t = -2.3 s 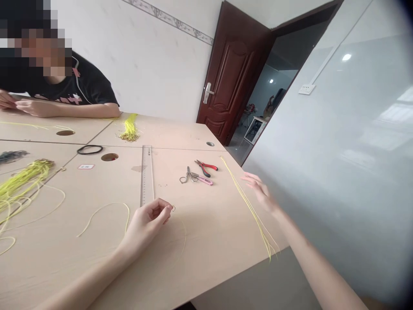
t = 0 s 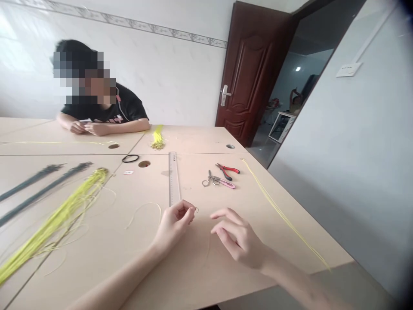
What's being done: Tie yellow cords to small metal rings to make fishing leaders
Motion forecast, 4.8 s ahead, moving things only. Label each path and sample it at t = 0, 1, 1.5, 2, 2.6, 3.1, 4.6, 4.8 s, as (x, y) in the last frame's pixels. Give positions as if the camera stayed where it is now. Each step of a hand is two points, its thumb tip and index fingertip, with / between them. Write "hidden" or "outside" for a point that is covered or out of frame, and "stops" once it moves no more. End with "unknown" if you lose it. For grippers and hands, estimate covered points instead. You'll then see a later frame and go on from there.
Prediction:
single yellow cord with metal hook: (196, 210) (195, 210) (205, 205) (203, 211) (200, 224) (193, 233) (201, 215) (194, 213)
clear plastic ruler: (174, 181) (174, 181) (174, 181) (174, 181) (180, 188) (198, 184) (203, 179) (203, 179)
left hand: (196, 206)/(193, 216) (194, 206)/(194, 214) (204, 205)/(205, 212) (203, 209)/(202, 218) (182, 200)/(182, 192) (202, 199)/(202, 187) (202, 216)/(200, 223) (196, 215)/(196, 221)
right hand: (222, 229)/(214, 235) (200, 207)/(197, 210) (213, 199)/(207, 204) (210, 206)/(205, 211) (216, 211)/(211, 216) (207, 271)/(202, 281) (207, 211)/(202, 212) (202, 211)/(202, 211)

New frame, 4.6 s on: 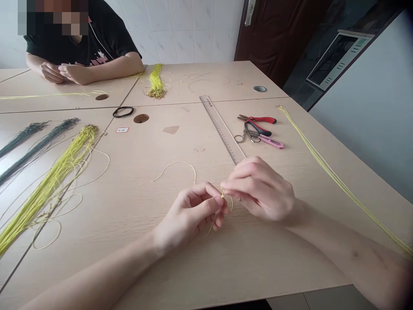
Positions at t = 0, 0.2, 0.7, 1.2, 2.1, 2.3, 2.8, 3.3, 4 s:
single yellow cord with metal hook: (223, 195) (210, 190) (216, 196) (217, 197) (203, 184) (197, 181) (209, 193) (203, 192) (211, 192)
red and black pliers: (256, 123) (256, 123) (256, 123) (256, 123) (193, 159) (194, 165) (236, 162) (237, 186) (238, 185)
left hand: (224, 197)/(221, 207) (213, 193)/(214, 204) (218, 200)/(215, 214) (217, 201)/(213, 217) (205, 184)/(210, 197) (203, 181)/(208, 194) (213, 193)/(215, 207) (204, 194)/(208, 208) (208, 198)/(210, 212)
right hand: (232, 189)/(225, 191) (225, 190)/(223, 188) (224, 195)/(224, 203) (255, 147)/(252, 149) (224, 174)/(221, 177) (215, 194)/(214, 178) (232, 186)/(223, 156) (237, 183)/(231, 184) (240, 179)/(235, 183)

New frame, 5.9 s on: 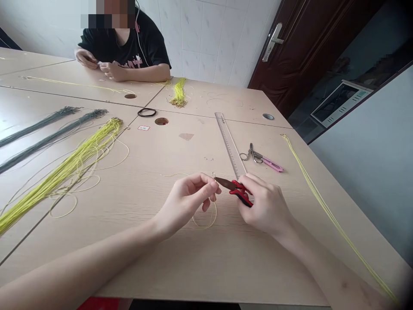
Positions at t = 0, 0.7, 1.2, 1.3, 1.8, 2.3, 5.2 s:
single yellow cord with metal hook: (214, 181) (216, 186) (219, 187) (218, 188) (220, 194) (220, 196) (211, 188)
red and black pliers: (237, 189) (280, 152) (281, 158) (279, 158) (282, 165) stops
left hand: (218, 182)/(215, 194) (220, 186)/(217, 199) (222, 188)/(218, 199) (222, 188)/(218, 199) (223, 195)/(216, 207) (220, 201)/(216, 211) (217, 186)/(214, 194)
right hand: (240, 197)/(240, 198) (275, 155)/(275, 159) (276, 160)/(282, 160) (276, 159)/(282, 159) (226, 194)/(221, 196) (225, 195)/(225, 203) (274, 292)/(270, 273)

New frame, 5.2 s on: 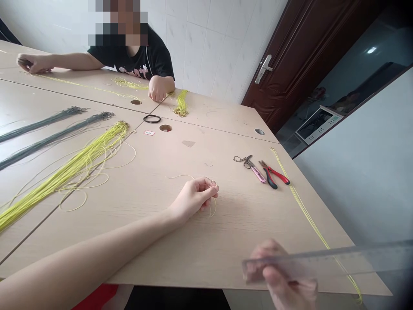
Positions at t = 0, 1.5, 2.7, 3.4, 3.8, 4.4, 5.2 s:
single yellow cord with metal hook: (214, 189) (224, 195) stops
clear plastic ruler: (336, 261) (258, 185) (252, 189) (253, 190) stops
left hand: (219, 187)/(216, 194) (226, 196)/(224, 203) (225, 201)/(222, 206) (226, 201)/(229, 202) (226, 201)/(232, 202) stops
right hand: (266, 262)/(263, 248) (242, 194)/(240, 190) (244, 197)/(243, 193) stops

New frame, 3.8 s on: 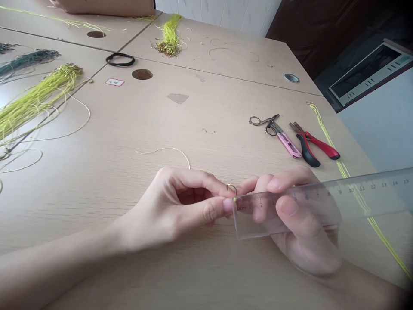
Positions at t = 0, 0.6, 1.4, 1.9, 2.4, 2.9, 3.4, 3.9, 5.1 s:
single yellow cord with metal hook: (234, 197) (234, 197) (234, 198) (234, 198) (234, 197) (217, 169) (228, 186) (236, 205) (239, 219)
clear plastic ruler: (330, 202) (330, 202) (331, 202) (334, 202) (343, 200) (268, 151) (248, 161) stops
left hand: (234, 205)/(249, 217) (234, 205)/(248, 214) (235, 207)/(251, 219) (232, 206)/(249, 218) (232, 202)/(241, 214) (222, 170)/(216, 183) (232, 188)/(222, 203) (237, 205)/(227, 220) (239, 216)/(233, 236)
right hand: (281, 201)/(280, 195) (282, 201)/(280, 195) (282, 201)/(280, 196) (282, 199)/(279, 194) (289, 198)/(286, 196) (252, 184)/(258, 202) (257, 179)/(290, 201) (243, 204)/(248, 218) (246, 218)/(250, 224)

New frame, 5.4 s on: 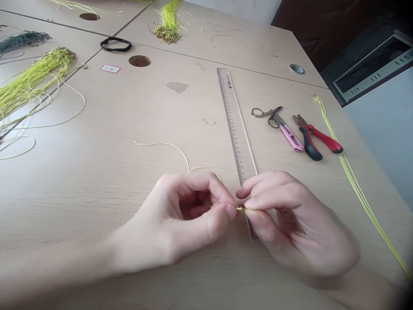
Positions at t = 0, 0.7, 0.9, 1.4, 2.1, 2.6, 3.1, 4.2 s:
single yellow cord with metal hook: (239, 208) (240, 208) (240, 208) (241, 213) (242, 214) (244, 217) stops
left hand: (235, 211)/(227, 226) (232, 211)/(234, 226) (232, 210)/(233, 226) (231, 210)/(229, 229) (230, 213)/(232, 231) (233, 216)/(236, 234) (234, 216)/(239, 235) (232, 216)/(234, 234)
right hand: (246, 215)/(247, 218) (245, 208)/(253, 231) (246, 210)/(256, 233) (250, 217)/(243, 220) (251, 199)/(262, 230) (246, 198)/(253, 227) (246, 201)/(252, 232) (246, 202)/(259, 232)

